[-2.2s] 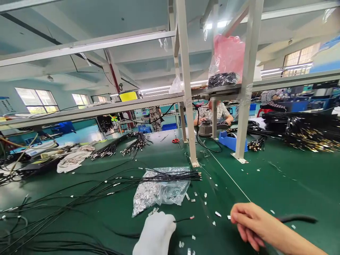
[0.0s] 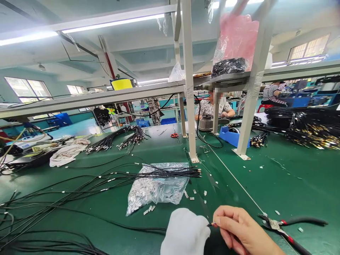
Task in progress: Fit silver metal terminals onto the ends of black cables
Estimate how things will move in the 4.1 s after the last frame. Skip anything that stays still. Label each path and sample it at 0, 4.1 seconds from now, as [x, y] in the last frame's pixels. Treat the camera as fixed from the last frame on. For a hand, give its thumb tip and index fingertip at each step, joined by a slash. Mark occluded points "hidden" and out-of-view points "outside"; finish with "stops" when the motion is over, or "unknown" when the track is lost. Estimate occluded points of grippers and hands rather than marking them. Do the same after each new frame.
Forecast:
left hand: [201, 224]/[202, 227] [190, 227]/[194, 231]

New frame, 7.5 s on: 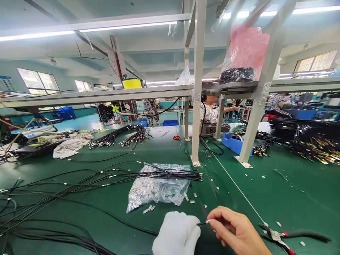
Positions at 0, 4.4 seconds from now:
black cable: [137, 228] [157, 175]
right hand: [208, 220]/[209, 229] [199, 175]/[199, 178]

